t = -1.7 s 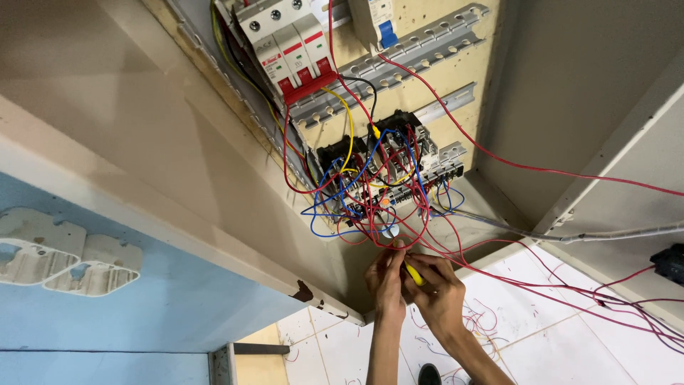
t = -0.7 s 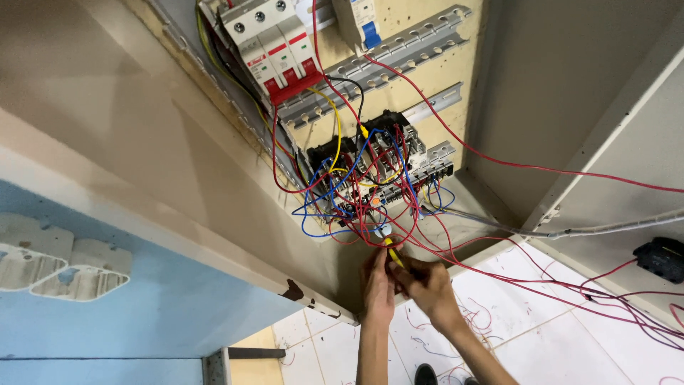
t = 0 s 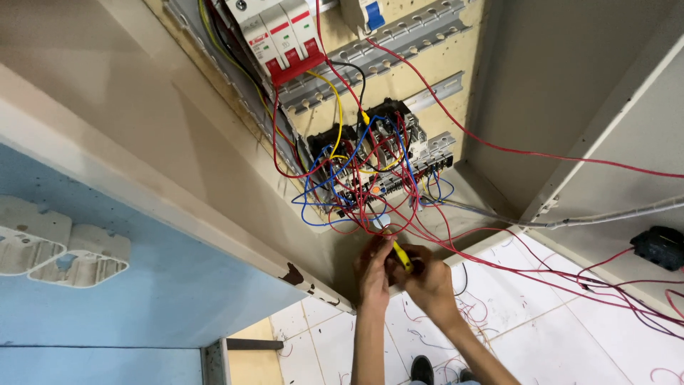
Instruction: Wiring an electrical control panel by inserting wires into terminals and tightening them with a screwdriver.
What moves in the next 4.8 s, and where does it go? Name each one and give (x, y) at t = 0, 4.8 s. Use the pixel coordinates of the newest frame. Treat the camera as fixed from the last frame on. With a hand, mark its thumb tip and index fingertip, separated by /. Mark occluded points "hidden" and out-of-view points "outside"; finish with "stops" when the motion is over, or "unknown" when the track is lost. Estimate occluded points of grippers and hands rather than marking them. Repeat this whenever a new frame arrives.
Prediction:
left hand: (392, 239)/(389, 236) outside
right hand: (394, 266)/(401, 251) outside

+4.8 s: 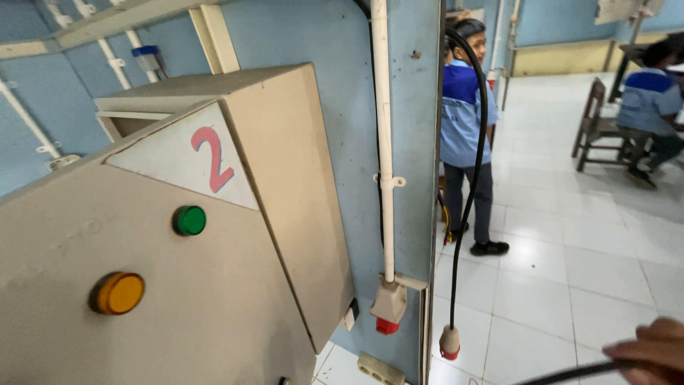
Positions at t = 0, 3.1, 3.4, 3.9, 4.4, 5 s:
yellow and black screwdriver: hidden outside outside (259, 377) (240, 289) (247, 275)
left hand: (440, 370)/(433, 341) outside outside (227, 253)/(239, 253) (241, 259)/(256, 270) (252, 273)/(262, 272)
right hand: (631, 322)/(606, 307) outside outside outside/(268, 376) (227, 300)/(242, 296) (239, 279)/(252, 274)

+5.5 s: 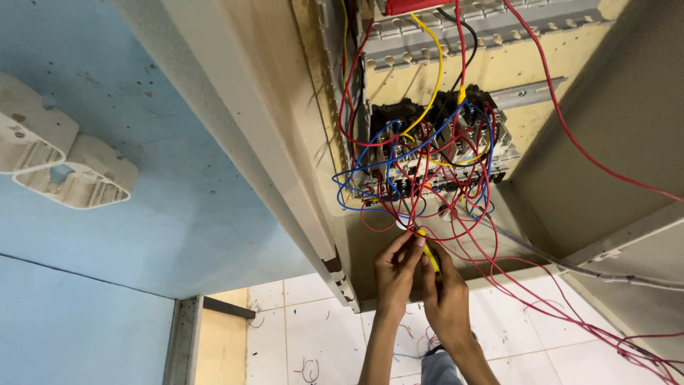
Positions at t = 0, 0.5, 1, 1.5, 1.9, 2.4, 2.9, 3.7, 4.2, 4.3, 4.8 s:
yellow and black screwdriver: (425, 246) (422, 248) (429, 256) (424, 254) (426, 246) (440, 259) (438, 252) (439, 252) (437, 253) (437, 251) (448, 246)
left hand: (422, 241)/(419, 230) (419, 236)/(425, 224) (418, 232)/(427, 229) (422, 235)/(422, 225) (415, 237)/(420, 230) (438, 238)/(438, 237) (435, 232)/(435, 227) (438, 231)/(436, 226) (437, 230)/(441, 230) (436, 231)/(440, 229) (447, 228)/(443, 224)
right hand: (427, 263)/(430, 243) (426, 275)/(430, 235) (414, 275)/(425, 241) (422, 278)/(429, 261) (426, 269)/(422, 253) (435, 270)/(445, 249) (433, 264)/(441, 242) (436, 263)/(442, 243) (436, 266)/(441, 245) (437, 266)/(441, 245) (446, 266)/(442, 240)

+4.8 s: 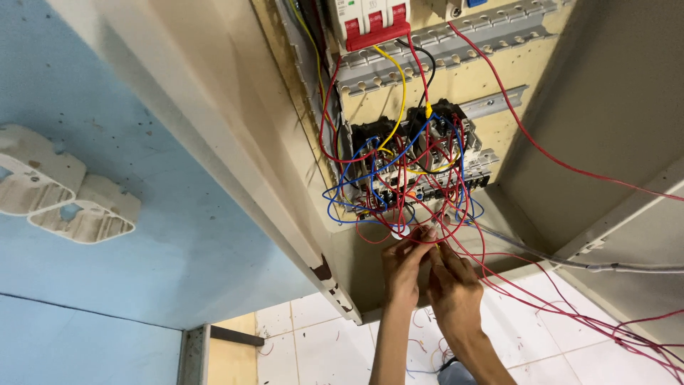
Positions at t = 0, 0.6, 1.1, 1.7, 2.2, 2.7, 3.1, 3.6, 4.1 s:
yellow and black screwdriver: (437, 251) (432, 260) (427, 257) (434, 268) (451, 298) (447, 307) (422, 286) (442, 325) (507, 337)
blue wire: hidden (349, 223) (349, 223) (349, 223) (381, 234) (376, 225) (376, 225) (376, 225) (385, 238)
short red wire: hidden hidden hidden (406, 218) (409, 237) (391, 240) (399, 253) (402, 234) hidden
left hand: (434, 234)/(431, 231) (426, 239)/(427, 231) (425, 247)/(420, 239) (423, 219)/(417, 212) (422, 243)/(427, 232) (394, 249)/(394, 253) (409, 264)/(407, 252) (399, 249)/(368, 226) (393, 249)/(391, 240)
right hand: (438, 271)/(431, 246) (434, 278)/(438, 253) (423, 280)/(427, 257) (441, 288)/(447, 279) (481, 299)/(471, 293) (466, 317)/(466, 310) (443, 299)/(436, 289) (463, 330)/(452, 322) (534, 347)/(517, 336)

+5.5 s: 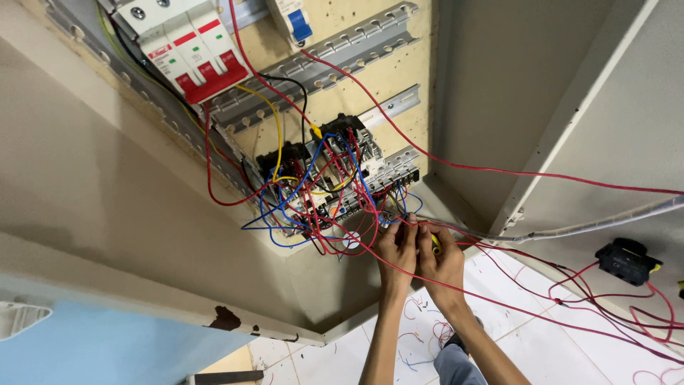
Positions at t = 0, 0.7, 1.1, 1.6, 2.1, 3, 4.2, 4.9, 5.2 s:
yellow and black screwdriver: (433, 240) (438, 242) (438, 241) (423, 227) (420, 237) (432, 229) (437, 237) stops
left hand: (413, 219)/(413, 219) (416, 220)/(414, 218) (417, 220)/(414, 218) (413, 207)/(420, 205) (411, 207)/(412, 203) (416, 211)/(413, 206) (421, 207)/(422, 201) (433, 207)/(425, 202) (434, 208)/(425, 203)
right hand: (422, 227)/(416, 229) (428, 225)/(418, 231) (428, 227)/(421, 230) (421, 248)/(421, 218) (416, 251)/(410, 224) (431, 241)/(439, 225) (442, 250)/(439, 226) stops

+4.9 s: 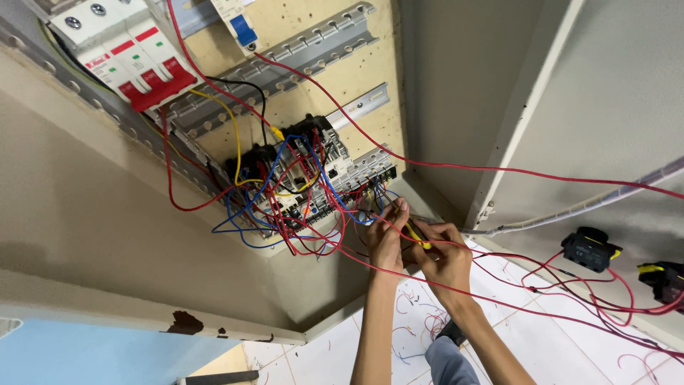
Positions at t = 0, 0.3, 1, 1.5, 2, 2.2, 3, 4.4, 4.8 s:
yellow and black screwdriver: (413, 232) (415, 233) (413, 222) (414, 218) (415, 217) (414, 216) (420, 227) (415, 229) (412, 229)
left hand: (408, 203)/(402, 198) (409, 204)/(402, 199) (402, 203)/(401, 198) (409, 208)/(406, 200) (415, 205)/(406, 199) (415, 205)/(406, 200) (411, 207)/(403, 203) (403, 203)/(390, 200) (365, 191)/(370, 193)
right hand: (416, 246)/(416, 221) (417, 246)/(417, 221) (421, 249)/(405, 224) (419, 245)/(405, 235) (419, 240)/(410, 229) (419, 240)/(410, 229) (416, 238)/(424, 221) (412, 239)/(413, 222) (421, 245)/(422, 232)

